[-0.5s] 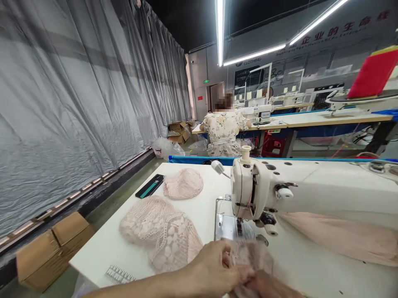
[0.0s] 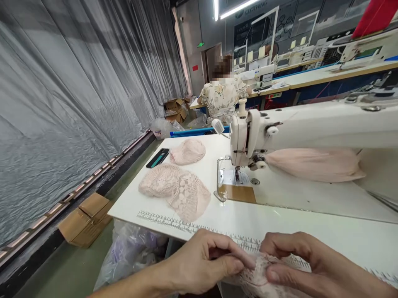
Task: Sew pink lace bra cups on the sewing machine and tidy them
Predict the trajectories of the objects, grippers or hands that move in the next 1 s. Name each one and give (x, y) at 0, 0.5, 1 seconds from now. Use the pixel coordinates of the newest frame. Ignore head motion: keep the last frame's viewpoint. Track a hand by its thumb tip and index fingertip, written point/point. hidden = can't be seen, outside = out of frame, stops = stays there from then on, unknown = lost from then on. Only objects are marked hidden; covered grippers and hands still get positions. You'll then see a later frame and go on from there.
pink lace bra cup with sheer lining: (264, 276) outside outside
left hand: (245, 267)/(255, 274) outside outside
right hand: (259, 269)/(270, 279) outside outside

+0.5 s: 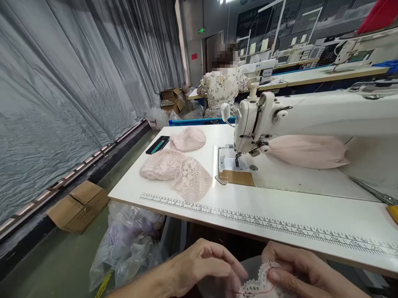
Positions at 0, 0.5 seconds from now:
pink lace bra cup with sheer lining: (256, 281) outside
left hand: (231, 279)/(245, 281) outside
right hand: (262, 265)/(275, 287) (257, 288)/outside

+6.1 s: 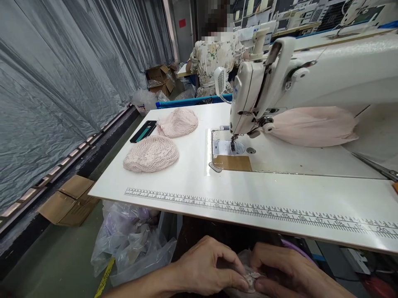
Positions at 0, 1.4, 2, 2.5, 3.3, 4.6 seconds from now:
pink lace bra cup with sheer lining: (249, 279) (244, 296) (246, 294) (248, 294) (248, 291) (251, 294)
left hand: (254, 289)/(253, 284) outside outside/(245, 292) outside/(243, 297) outside/(242, 292) outside/(243, 296)

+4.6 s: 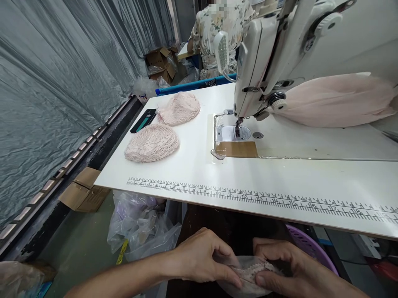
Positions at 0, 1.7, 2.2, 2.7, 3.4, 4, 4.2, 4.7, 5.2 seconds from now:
pink lace bra cup with sheer lining: (250, 276) (247, 282) (248, 284) (249, 286) (259, 286) (255, 286) (253, 285) (248, 291) (246, 292)
left hand: (254, 294)/(242, 278) (226, 281)/(232, 279) outside/(239, 282) outside/(240, 286) outside/(249, 289) outside/(250, 288) outside/(248, 291) outside/(243, 291) outside

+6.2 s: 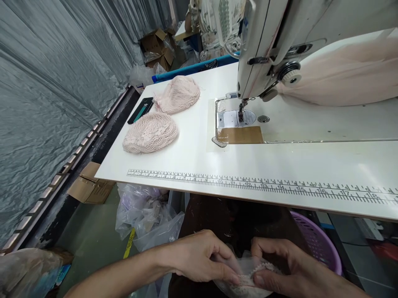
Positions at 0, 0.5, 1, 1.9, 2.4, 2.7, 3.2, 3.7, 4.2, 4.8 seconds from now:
pink lace bra cup with sheer lining: (248, 278) (247, 276) (245, 273) (245, 273) (246, 277) (246, 275) (251, 273) (251, 274) (248, 273) (245, 270)
left hand: (244, 286)/(244, 282) (239, 289)/(243, 279) (242, 287)/(239, 274) (234, 282)/(237, 276) outside/(240, 279) (250, 297)/(243, 278) outside/(246, 276) outside/(243, 282) outside/(243, 273) (247, 286)/(243, 272)
right hand: (250, 271)/(262, 273) (253, 276)/(267, 275) (251, 274)/(252, 266) (253, 264)/(255, 271) unknown

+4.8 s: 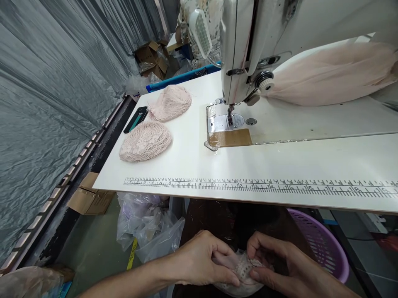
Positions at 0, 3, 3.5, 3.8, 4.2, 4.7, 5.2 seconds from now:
pink lace bra cup with sheer lining: (243, 273) (243, 296) (244, 296) (249, 292) (243, 297) (247, 290) (249, 286)
left hand: (245, 289)/(242, 276) (211, 295)/(226, 294) outside outside/(231, 290) outside/(237, 296) outside/(241, 287) outside/(233, 292)

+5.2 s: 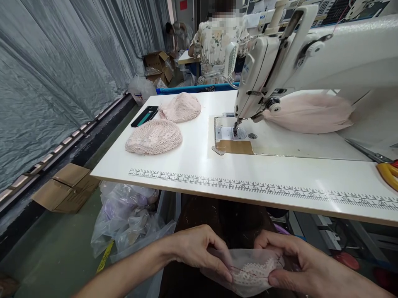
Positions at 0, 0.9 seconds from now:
left hand: (241, 296)/(236, 279) (244, 297)/(242, 274)

